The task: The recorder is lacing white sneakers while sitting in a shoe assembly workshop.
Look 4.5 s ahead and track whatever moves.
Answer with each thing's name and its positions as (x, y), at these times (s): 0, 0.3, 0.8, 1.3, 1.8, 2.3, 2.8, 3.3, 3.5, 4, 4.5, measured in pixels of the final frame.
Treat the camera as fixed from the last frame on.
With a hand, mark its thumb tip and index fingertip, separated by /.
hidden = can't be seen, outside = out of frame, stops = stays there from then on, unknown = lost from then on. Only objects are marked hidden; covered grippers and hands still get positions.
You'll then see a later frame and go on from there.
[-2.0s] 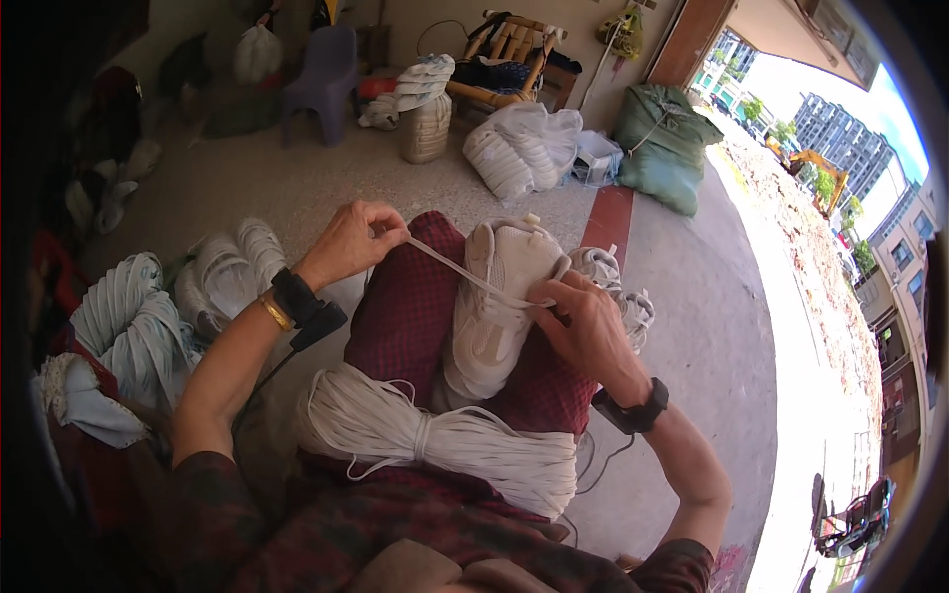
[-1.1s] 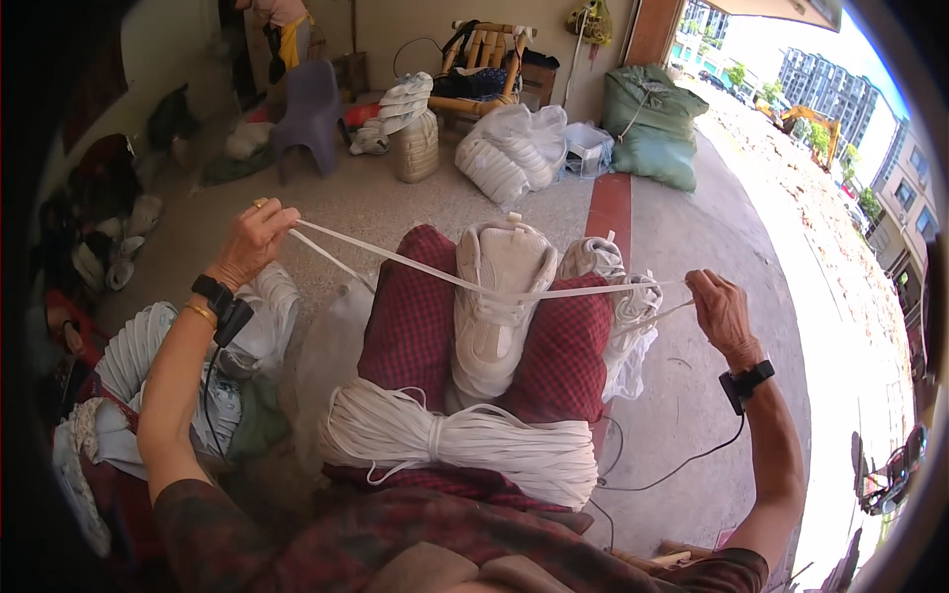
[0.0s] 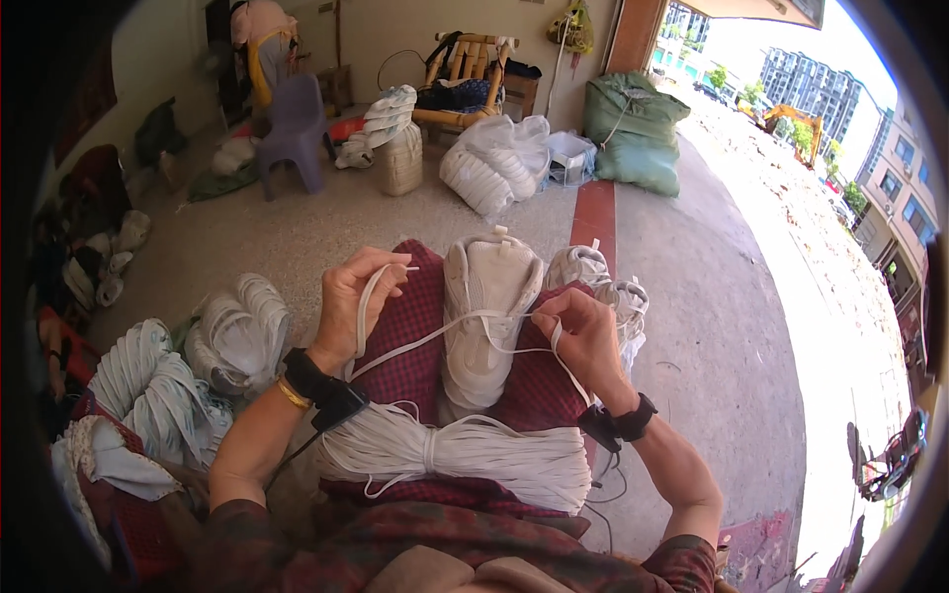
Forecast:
left hand: (394, 265)/(402, 254) (445, 297)/(451, 289) (443, 301)/(447, 296) (452, 300)/(451, 293) (453, 306)/(464, 288) (442, 297)/(443, 298) (489, 292)/(483, 287) (497, 255)/(500, 275) (487, 240)/(499, 262) (266, 207)/(283, 208) (411, 311)/(411, 288)
right hand: (541, 316)/(548, 316) (538, 315)/(542, 313) (531, 322)/(534, 318) (523, 315)/(528, 311) (527, 318)/(525, 300) (537, 312)/(528, 314) (519, 245)/(505, 265) (515, 274)/(505, 270) (501, 307)/(494, 286) (672, 244)/(655, 244) (626, 288)/(626, 268)

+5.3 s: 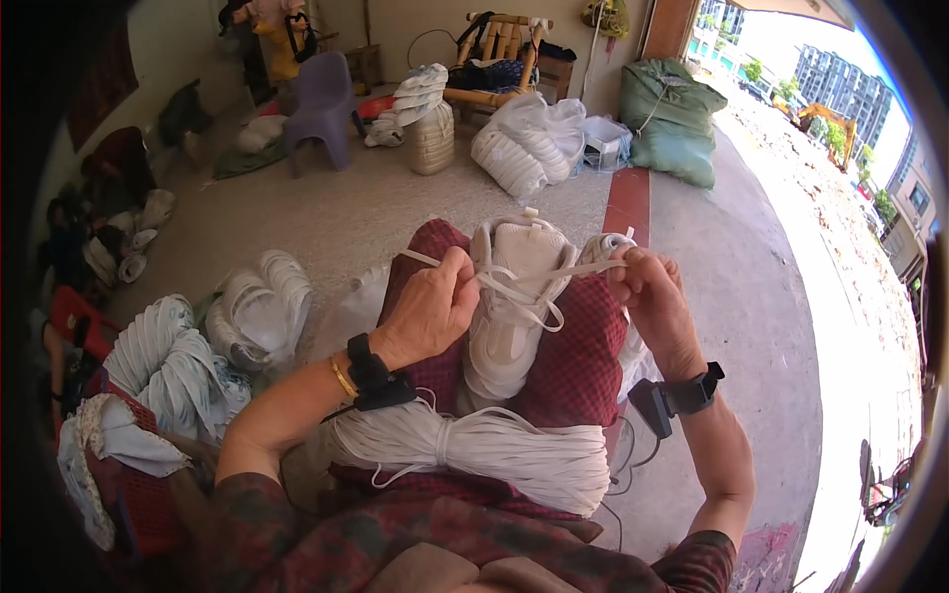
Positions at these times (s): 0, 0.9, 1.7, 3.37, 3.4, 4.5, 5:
left hand: (466, 277)/(460, 270) (464, 280)/(471, 260) (387, 237)/(379, 237) (378, 230)/(386, 220) (354, 223)/(361, 212) (439, 241)/(444, 231) (475, 278)/(476, 274)
right hand: (638, 253)/(633, 284) (556, 335)/(549, 327) (565, 309)/(553, 276) (617, 302)/(613, 290) (641, 298)/(640, 288) (577, 298)/(582, 295) (560, 293)/(561, 288)

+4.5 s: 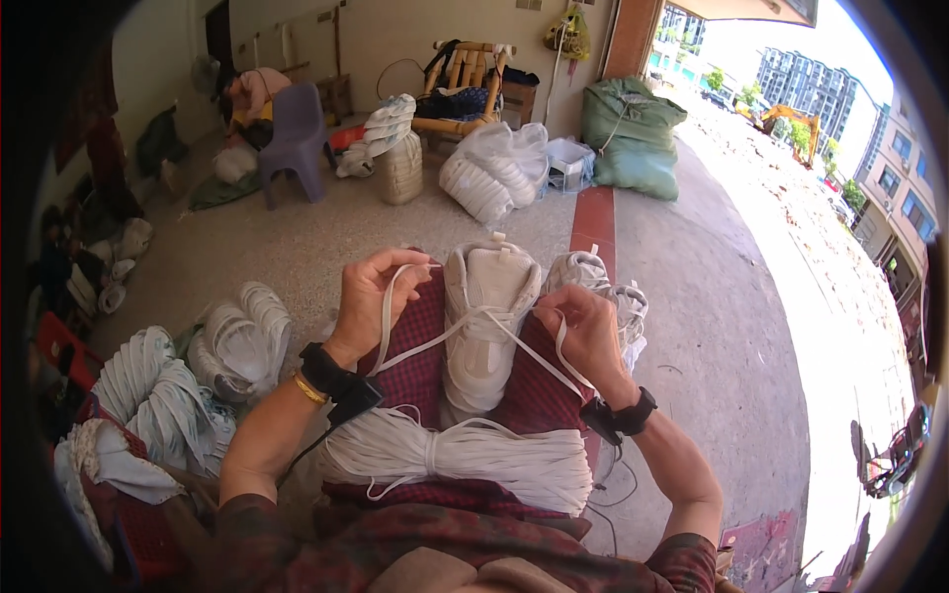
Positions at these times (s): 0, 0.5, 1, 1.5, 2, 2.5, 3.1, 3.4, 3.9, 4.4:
left hand: (416, 267)/(421, 257) (451, 300)/(451, 296) (455, 304)/(452, 299) (461, 299)/(468, 286) (447, 293)/(451, 296) (473, 289)/(471, 286) (449, 252)/(462, 250) (401, 286)/(414, 283) (405, 322)/(414, 316) (421, 340)/(430, 336)
right hand: (546, 312)/(549, 309) (529, 309)/(530, 303) (533, 311)/(531, 301) (535, 306)/(528, 294) (544, 305)/(523, 309) (510, 262)/(514, 280) (518, 284)/(510, 279) (520, 293)/(516, 288) (524, 290)/(530, 291) (523, 298)/(525, 296)

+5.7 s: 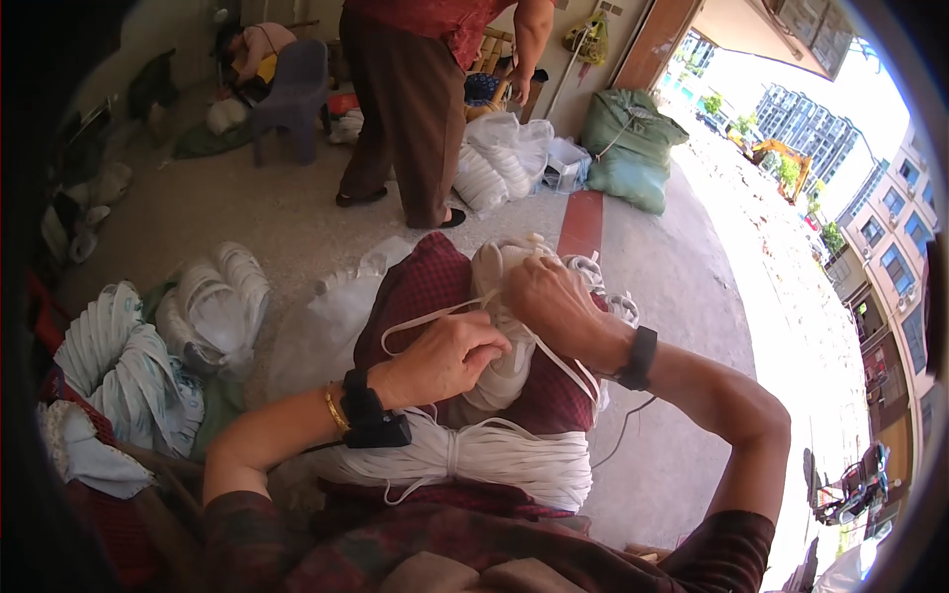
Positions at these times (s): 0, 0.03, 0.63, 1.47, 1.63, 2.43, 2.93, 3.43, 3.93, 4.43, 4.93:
white shoelace: (501, 304) (502, 302) (529, 324) (504, 326) (507, 325) (514, 321) (520, 301) (520, 307) (515, 298) (510, 306) (510, 304)
left hand: (496, 352)/(503, 351) (497, 354)/(504, 351) (505, 329)/(505, 324) (496, 291)/(505, 280) (504, 289)/(520, 271) (507, 290)/(510, 270) (478, 288)/(479, 277) (502, 317)/(469, 305) (488, 307)/(481, 278) (480, 297)/(470, 289) (489, 288)/(483, 278)
right hand: (519, 292)/(520, 286) (518, 287)/(520, 281) (342, 164)/(352, 183) (533, 299)/(540, 251) (531, 301)/(540, 251) (547, 289)/(544, 268) (728, 322)/(725, 318) (571, 304)/(574, 309) (626, 294)/(623, 294) (561, 287)/(557, 281) (556, 289)/(549, 289)

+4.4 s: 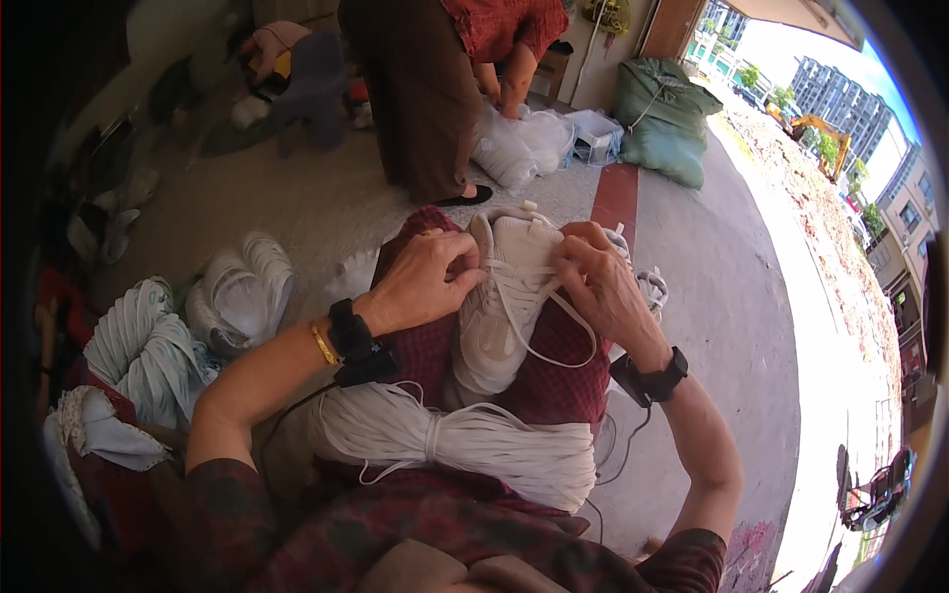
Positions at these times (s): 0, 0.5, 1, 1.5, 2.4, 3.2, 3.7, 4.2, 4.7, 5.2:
left hand: (476, 276)/(466, 267) (484, 266)/(476, 256) (323, 185)/(316, 189) (335, 195)/(329, 186) (308, 201)/(314, 190) (202, 177)/(207, 158) (474, 258)/(483, 253) (472, 272)/(476, 266) (472, 271)/(472, 262) (479, 262)/(487, 251)
right hand: (562, 264)/(559, 256) (558, 265)/(553, 266) (559, 266)/(555, 267) (558, 271)/(557, 268) (662, 296)/(662, 291) (789, 359)/(792, 346) (571, 296)/(576, 291) (557, 298)/(564, 289) (565, 290)/(555, 274) (574, 282)/(562, 281)

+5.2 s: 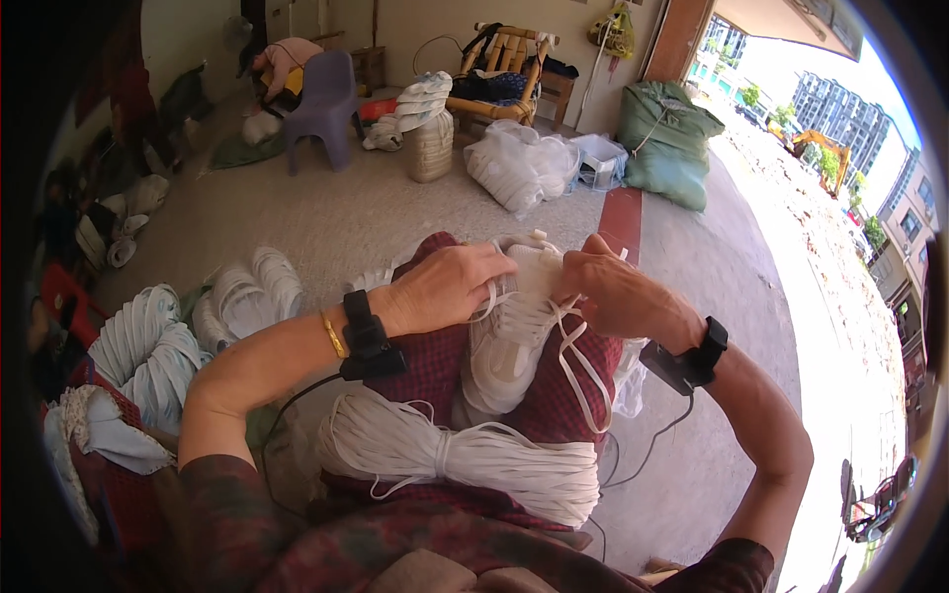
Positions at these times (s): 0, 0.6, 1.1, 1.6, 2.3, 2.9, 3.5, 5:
white shoelace: (522, 305) (540, 301) (539, 299) (532, 297) (531, 283) (537, 285) (525, 286) (514, 284)
left hand: (490, 286)/(498, 275) (493, 282)/(486, 280) (595, 147)/(590, 170) (566, 148)/(573, 173) (312, 146)/(322, 143) (463, 250)/(474, 221) (408, 246)/(423, 234) (298, 208)/(305, 201)
right hand: (580, 306)/(569, 304) (584, 179)/(571, 192) (606, 95)/(584, 103) (558, 240)/(542, 263) (755, 286)/(737, 286) (609, 306)/(610, 291) (628, 303)/(623, 296) (632, 314)/(632, 311)

